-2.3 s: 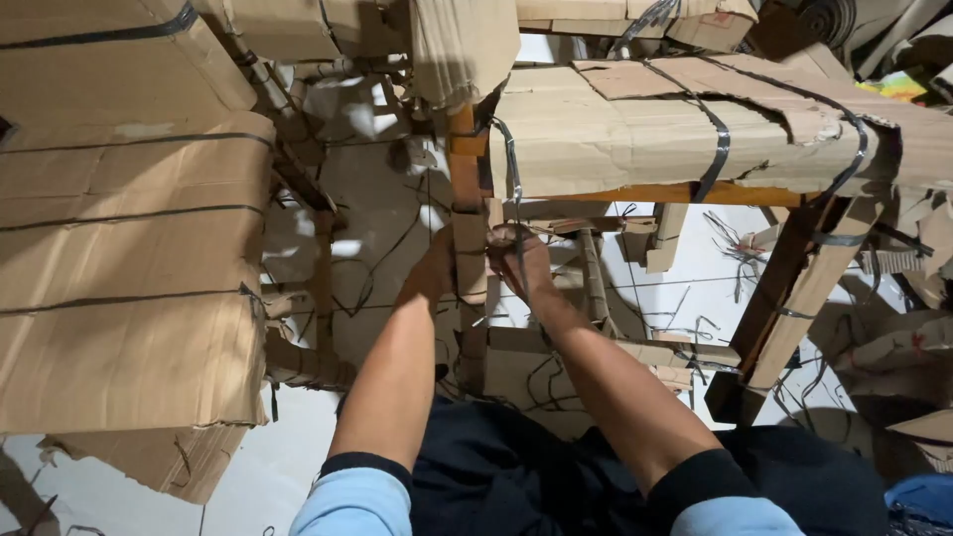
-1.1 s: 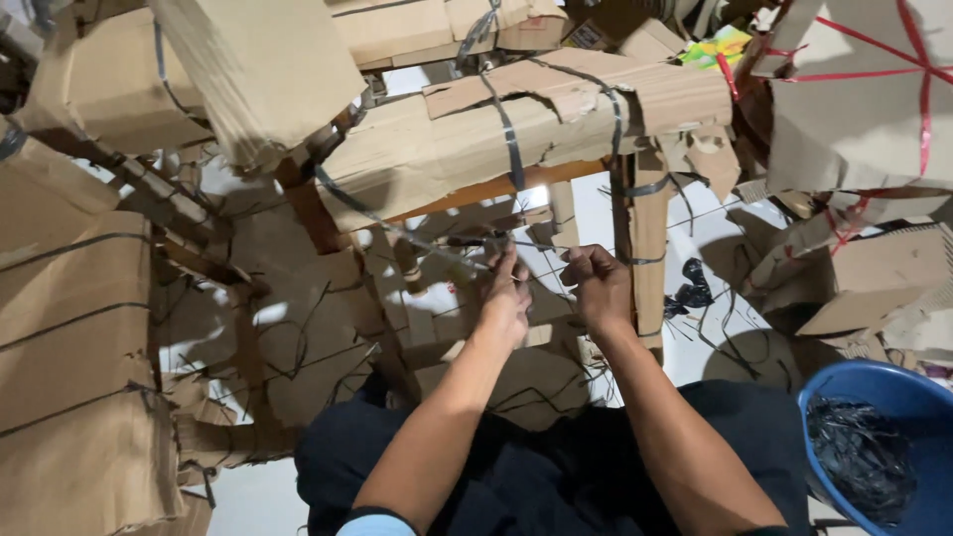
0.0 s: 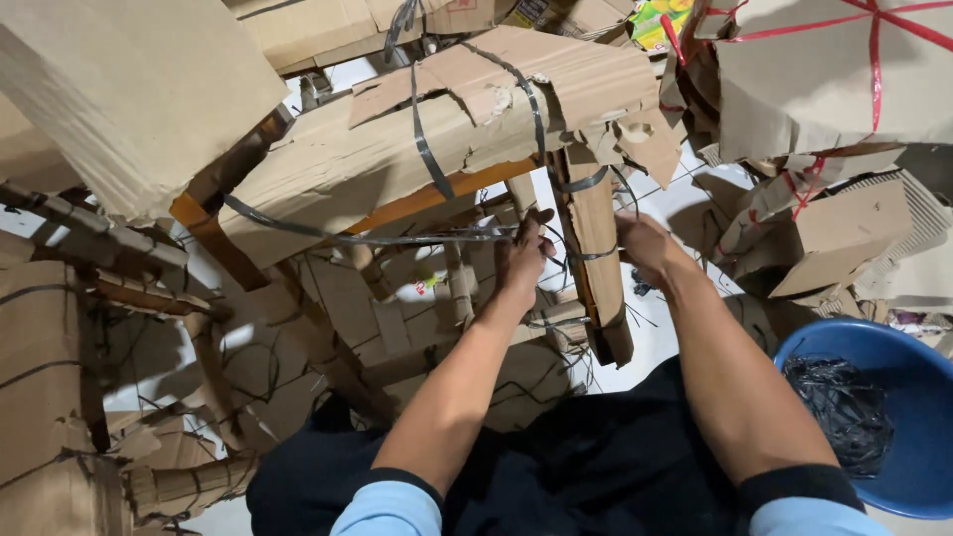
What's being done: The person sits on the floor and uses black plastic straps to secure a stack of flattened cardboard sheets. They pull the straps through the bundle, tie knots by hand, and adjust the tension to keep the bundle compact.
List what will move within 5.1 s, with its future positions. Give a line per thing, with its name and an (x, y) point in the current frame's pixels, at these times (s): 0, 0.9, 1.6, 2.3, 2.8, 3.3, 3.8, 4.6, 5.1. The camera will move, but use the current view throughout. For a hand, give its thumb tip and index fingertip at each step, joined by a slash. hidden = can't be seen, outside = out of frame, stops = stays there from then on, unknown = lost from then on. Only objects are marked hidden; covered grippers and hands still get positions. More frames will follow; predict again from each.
cardboard-wrapped wooden chair: (390, 149) (390, 149) (390, 149) (390, 149) (382, 141) (396, 170) (418, 227) (448, 268) (448, 279)
long black plastic strap: (380, 240) (383, 234) (383, 241) (381, 188) (369, 145) (385, 203) (418, 333) (458, 420) (486, 455)
left hand: (534, 226)/(551, 228) (538, 232)/(555, 247) (548, 238)/(561, 266) (528, 173)/(574, 181) (518, 102)/(512, 99) (548, 170)/(528, 162) (597, 312)/(579, 274) (638, 412)/(624, 367) (647, 444)/(645, 400)
right hand: (602, 220)/(585, 217) (577, 215)/(558, 229) (597, 206)/(603, 216) (675, 162)/(670, 169) (674, 105)/(667, 123) (648, 195)/(622, 176) (616, 255)/(594, 241) (658, 319)/(638, 309) (694, 297)/(674, 288)

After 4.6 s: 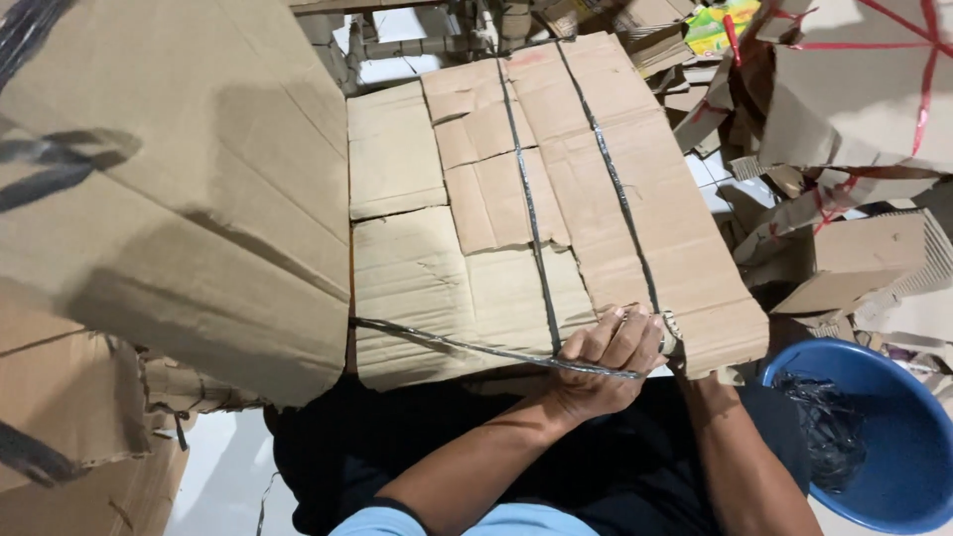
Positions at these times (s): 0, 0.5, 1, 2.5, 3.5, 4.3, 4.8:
long black plastic strap: (491, 350) (509, 390) (515, 377) (519, 313) (532, 295) (531, 308) (530, 309)
left hand: (668, 363)/(660, 322) (665, 400)/(670, 361) (674, 403)/(684, 368) (645, 288)/(667, 314) (659, 262)/(690, 305) (702, 286)/(704, 311) (699, 280)/(709, 331)
right hand: (675, 307)/(657, 296) (715, 291)/(695, 281) (736, 314)/(716, 305) (719, 259)/(717, 278) (728, 301)/(713, 312) (728, 286)/(729, 313) (732, 286)/(727, 298)

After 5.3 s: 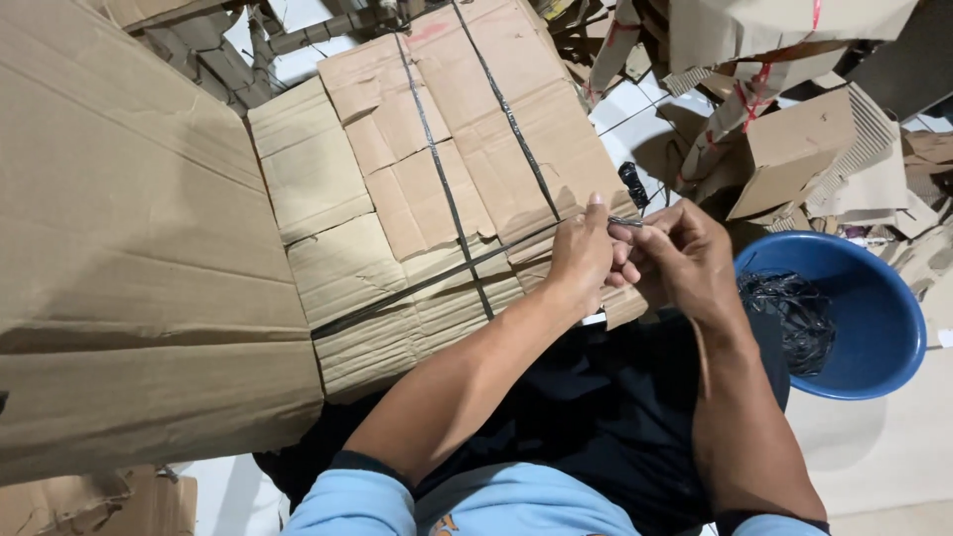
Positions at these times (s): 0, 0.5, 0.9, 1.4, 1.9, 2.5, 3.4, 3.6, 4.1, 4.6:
long black plastic strap: (469, 265) (467, 267) (466, 280) (464, 280) (410, 312) (450, 301) stops
left hand: (593, 197)/(626, 236) (598, 199)/(629, 246) (601, 244)/(604, 239) (614, 217)/(605, 233) (645, 245)/(630, 258) (633, 230)/(629, 241) (638, 214)/(634, 231) (637, 215)/(632, 228) (630, 194)/(627, 214) (638, 194)/(633, 204)
right hand: (633, 230)/(644, 239) (641, 208)/(633, 210) (637, 208)/(630, 214) (695, 188)/(695, 175) (663, 191)/(665, 167) (684, 210)/(673, 192) (637, 239)/(635, 219) (635, 239)/(632, 220) (628, 230)/(630, 213) (648, 201)/(648, 209)

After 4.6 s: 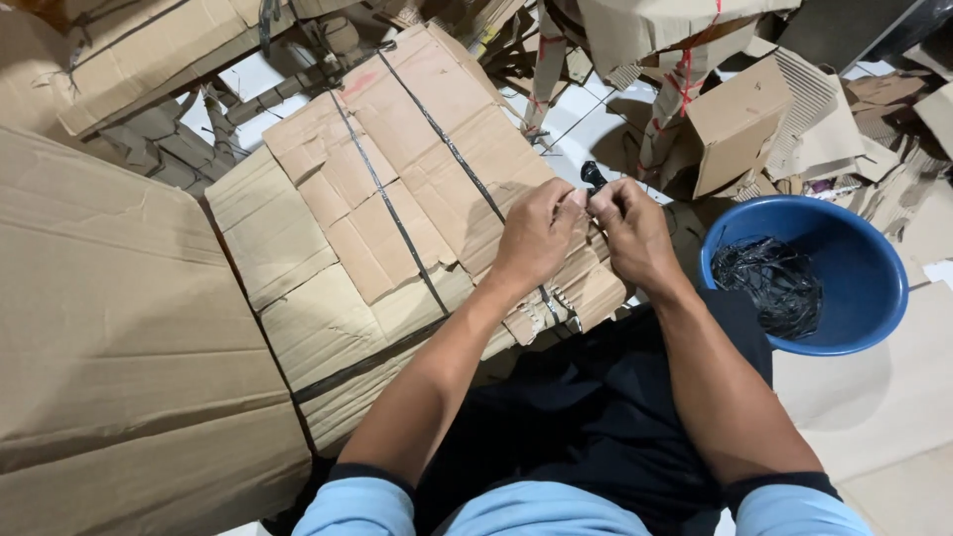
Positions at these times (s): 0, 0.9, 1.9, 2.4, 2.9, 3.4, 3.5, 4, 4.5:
long black plastic strap: (424, 333) (417, 339) (440, 310) (466, 283) (453, 291) (424, 317) (419, 322) (402, 339) (404, 338)
short black plastic strap piece: hidden hidden hidden hidden (748, 262) (760, 229) (722, 223) (632, 231) (619, 222)
left hand: (579, 195)/(579, 205) (616, 212)/(609, 214) (608, 206)/(610, 213) (608, 203)/(612, 209) (609, 198)/(612, 204) (615, 192)/(610, 207) (614, 194)/(608, 208) (614, 207)/(620, 201) (617, 204)/(618, 204)
right hand: (595, 199)/(597, 206) (634, 180)/(646, 170) (759, 223)/(749, 220) (718, 280)/(729, 276) (753, 251)/(754, 250) (774, 194)/(775, 201) (729, 194)/(730, 201) (630, 233)/(630, 233) (612, 230)/(617, 231)

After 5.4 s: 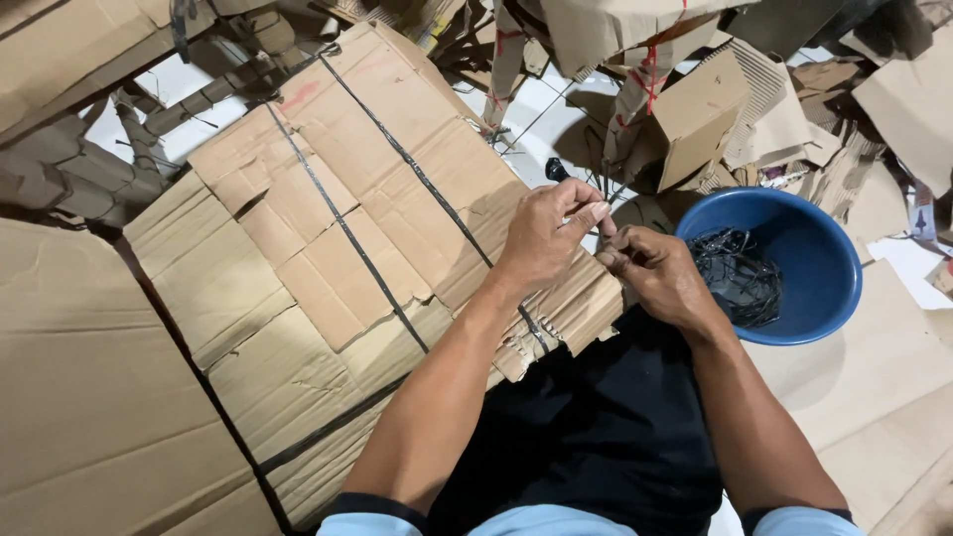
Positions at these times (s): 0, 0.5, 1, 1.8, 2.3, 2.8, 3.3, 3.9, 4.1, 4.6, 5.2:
short black plastic strap piece: (608, 238) (616, 195) (620, 198) (623, 205) (620, 198) (608, 198) (599, 196) (589, 197) (588, 202) (599, 210) (599, 192)
left hand: (608, 207)/(607, 210) (613, 199)/(615, 204) (615, 201)/(616, 201) (609, 202)/(615, 200) (604, 207)/(605, 195) (593, 198)/(593, 194) (594, 211)/(588, 203) (580, 200)/(585, 190) (574, 199)/(592, 191) (590, 212)/(595, 196) (587, 207)/(588, 202)
right hand: (600, 253)/(609, 263) (634, 184)/(622, 170) (629, 171)/(624, 179) (637, 191)/(630, 132) (642, 171)/(628, 215) (640, 189)/(623, 181) (603, 221)/(596, 184) (597, 226)/(601, 197) (595, 220)/(596, 210) (599, 207)/(602, 215) (601, 204)/(615, 185)

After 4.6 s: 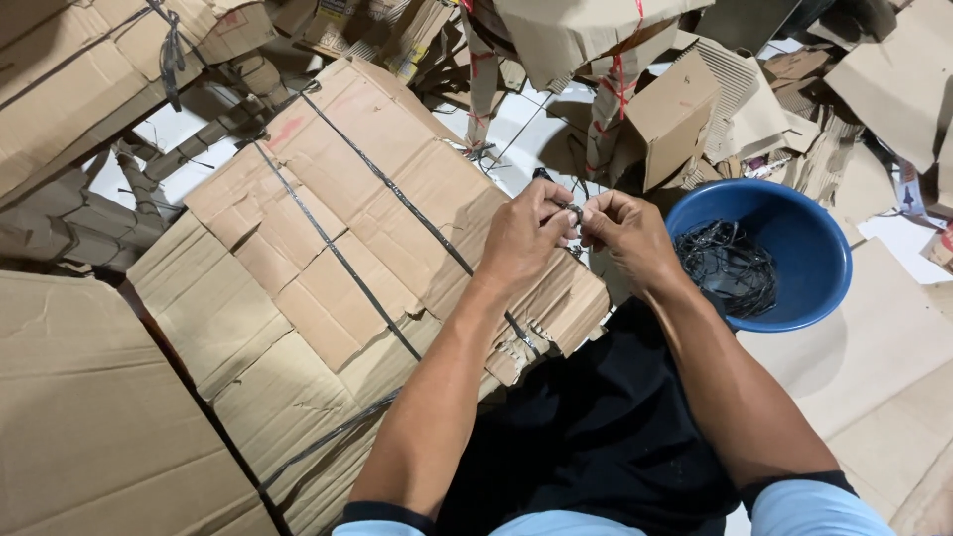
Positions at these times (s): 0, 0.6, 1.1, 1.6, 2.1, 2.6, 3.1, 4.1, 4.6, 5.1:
short black plastic strap piece: (578, 213) (576, 196) (576, 200) (576, 200) (579, 198) (588, 204) (589, 198) (583, 199) (586, 200) (604, 193)
left hand: (569, 216)/(571, 201) (566, 211)/(566, 207) (568, 213)/(576, 211) (566, 206)/(567, 206) (572, 205)/(569, 206) (577, 223)/(578, 227) (573, 222)/(575, 224) stops
right hand: (578, 211)/(582, 218) (578, 208)/(590, 188) (584, 205)/(588, 200) (584, 205)/(580, 199) (593, 198)/(589, 194) (606, 189)/(600, 189) (617, 182)/(599, 170) (594, 171)/(589, 185) (578, 236)/(573, 225) (654, 183)/(643, 186)

